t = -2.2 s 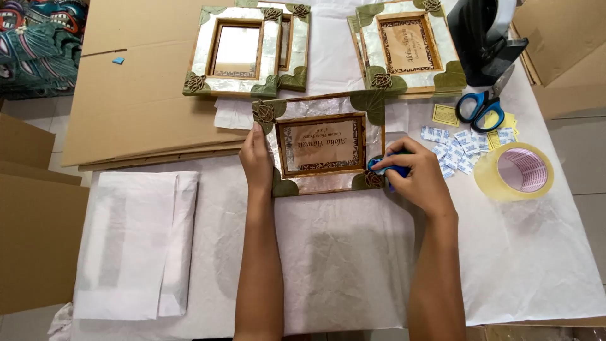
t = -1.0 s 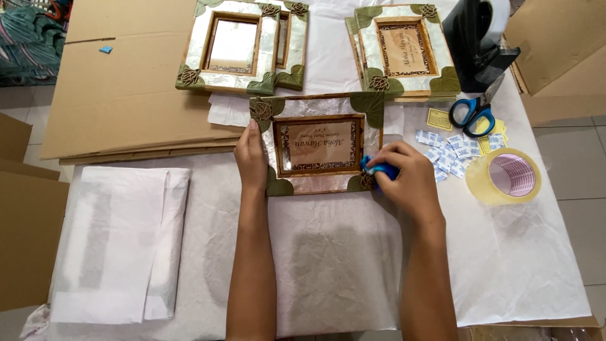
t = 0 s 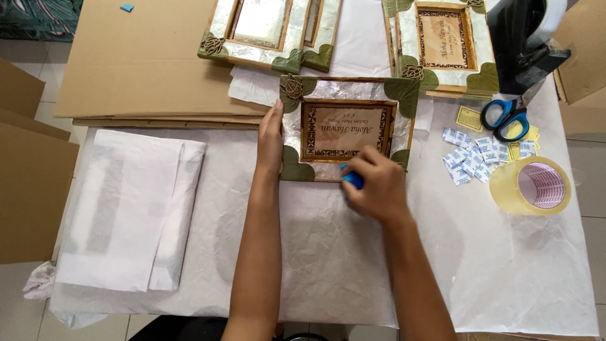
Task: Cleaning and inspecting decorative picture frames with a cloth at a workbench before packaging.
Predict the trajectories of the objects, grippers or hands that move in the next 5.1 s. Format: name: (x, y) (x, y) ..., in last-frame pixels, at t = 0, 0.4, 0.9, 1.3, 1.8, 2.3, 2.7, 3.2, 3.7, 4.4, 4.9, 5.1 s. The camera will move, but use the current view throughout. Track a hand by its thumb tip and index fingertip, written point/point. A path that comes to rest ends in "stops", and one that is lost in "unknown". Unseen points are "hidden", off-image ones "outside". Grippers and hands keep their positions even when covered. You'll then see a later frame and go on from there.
shell picture frame with green corners: (347, 130) (347, 130) (347, 132) (346, 132) (345, 132) (344, 131) (343, 132) (339, 133) (341, 133) (344, 133) (344, 141) (344, 147)
blue patterned cloth: (351, 176) (314, 181) (349, 169) (321, 179) (416, 151) (423, 151) (409, 170) (421, 154) (425, 151) (421, 156) (420, 161) (420, 161)
left hand: (278, 105)/(283, 98) (279, 107)/(281, 99) (278, 109)/(282, 99) (278, 107)/(279, 99) (275, 109)/(275, 101) (275, 108)/(276, 100) (273, 109)/(276, 100) (272, 108)/(272, 101) (273, 109)/(273, 102) (274, 111)/(277, 103) (280, 133)/(278, 126) (289, 138)/(284, 128)
right hand: (344, 181)/(347, 175) (308, 186)/(308, 177) (349, 165)/(347, 163) (317, 179)/(316, 174) (419, 154)/(412, 139) (426, 151)/(417, 139) (411, 169)/(396, 163) (423, 155)/(413, 143) (426, 149)/(425, 141) (399, 161)/(414, 135) (397, 160)/(409, 142) (402, 156)/(409, 142)

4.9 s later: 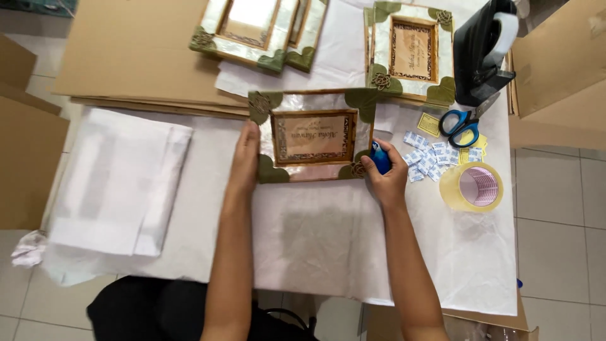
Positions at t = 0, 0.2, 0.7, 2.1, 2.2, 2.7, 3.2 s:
shell picture frame with green corners: (313, 136) (313, 142) (316, 171) (318, 164) (321, 168) stops
blue patterned cloth: (380, 158) (380, 158) (375, 190) (380, 144) (388, 143) (372, 144) (387, 138)
left hand: (255, 126)/(255, 117) (262, 131)/(260, 120) (260, 158)/(264, 136) (266, 151)/(260, 134) (269, 152)/(264, 136) stops
right hand: (360, 157)/(372, 141) (365, 153)/(372, 141) (368, 188)/(378, 178) (368, 141)/(377, 124) (381, 140)/(378, 128) (359, 144)/(381, 116) (374, 137)/(379, 122)

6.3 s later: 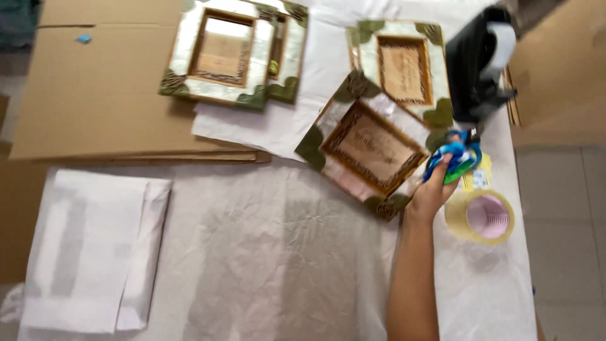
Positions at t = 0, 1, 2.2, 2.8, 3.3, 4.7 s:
shell picture frame with green corners: (373, 147) (316, 210) (307, 223) (302, 218) (312, 217) (312, 214)
blue patterned cloth: (453, 159) (385, 186) (363, 192) (356, 194) (374, 196) (360, 239)
left hand: (243, 319)/(261, 299) (252, 217)/(262, 211) (242, 228)/(252, 230) (237, 228)/(248, 228) (242, 227)/(253, 225) (242, 225)/(253, 223)
right hand: (453, 149)/(447, 154) (374, 185)/(397, 162) (358, 188)/(353, 177) (352, 200)/(362, 165) (370, 196)/(383, 164) (351, 250)/(344, 225)

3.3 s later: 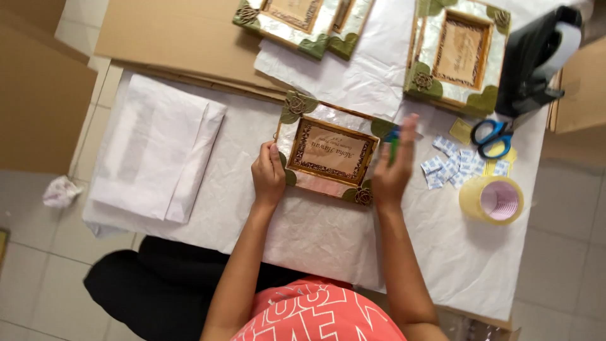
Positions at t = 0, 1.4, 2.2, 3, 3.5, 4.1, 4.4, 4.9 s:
shell picture frame with green corners: (334, 151) (333, 151) (335, 152) (334, 153) (334, 155) (327, 182) stops
blue patterned cloth: (393, 143) (369, 178) (350, 187) (320, 179) (316, 176) (287, 171) (285, 185) (296, 148)
left hand: (272, 147)/(280, 148) (273, 145)/(281, 147) (274, 145)/(282, 146) (275, 146)/(283, 145) (280, 164)/(281, 138) (272, 159)/(280, 140) (270, 163)/(272, 136) (304, 189)/(264, 157)
right hand: (389, 143)/(409, 116) (359, 187)/(359, 164) (342, 200)/(329, 182) (321, 199)/(307, 182) (311, 198)/(299, 179) (283, 192)/(271, 176) (292, 198)/(279, 192) (298, 165)/(284, 153)

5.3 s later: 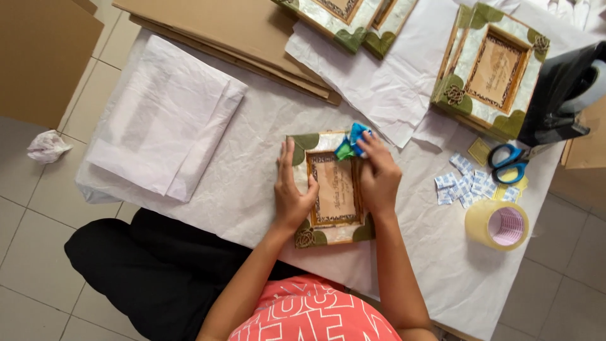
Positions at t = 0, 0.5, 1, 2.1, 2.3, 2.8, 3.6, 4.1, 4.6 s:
shell picture frame with green corners: (333, 189) (331, 180) (338, 172) (352, 171) (352, 169) (349, 172) (353, 179) (360, 183) (353, 183)
blue patterned cloth: (354, 141) (394, 217) (438, 222) (406, 152) (407, 153) (400, 145) (396, 148) (422, 146) (414, 150)
left hand: (308, 181)/(292, 142) (305, 175)/(281, 136) (316, 165)/(294, 123) (334, 157)/(310, 115) (318, 157)/(314, 134) (313, 164)/(314, 145) (320, 170)/(320, 149) (326, 173)/(326, 151) (315, 171)/(320, 155)
right hand: (370, 156)/(358, 139) (389, 211)/(386, 203) (427, 215)/(431, 216) (407, 138)/(412, 121) (412, 139)/(418, 122) (392, 139)/(402, 114) (389, 154)/(392, 140) (422, 149)/(428, 142) (420, 145)/(421, 147)

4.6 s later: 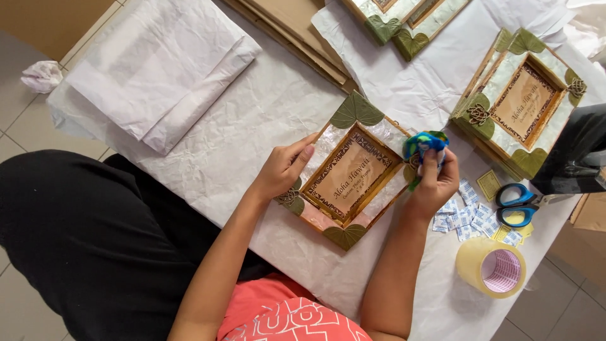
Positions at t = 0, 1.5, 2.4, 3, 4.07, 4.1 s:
shell picture frame with green corners: (350, 172) (354, 176) (358, 177) (363, 166) (374, 166) (374, 166)
blue patterned cloth: (425, 152) (424, 144) (430, 149) (413, 131) (370, 95) (370, 97)
left hand: (312, 148)/(322, 134) (316, 154)/(326, 138) (318, 152)/(329, 138) (321, 141)/(326, 121) (359, 113)/(375, 103) (358, 113)/(375, 102)
right hand: (433, 147)/(433, 150) (413, 151)/(410, 139) (427, 148)/(429, 140) (424, 149)/(426, 136) (450, 152)/(442, 129) (450, 152)/(442, 129)

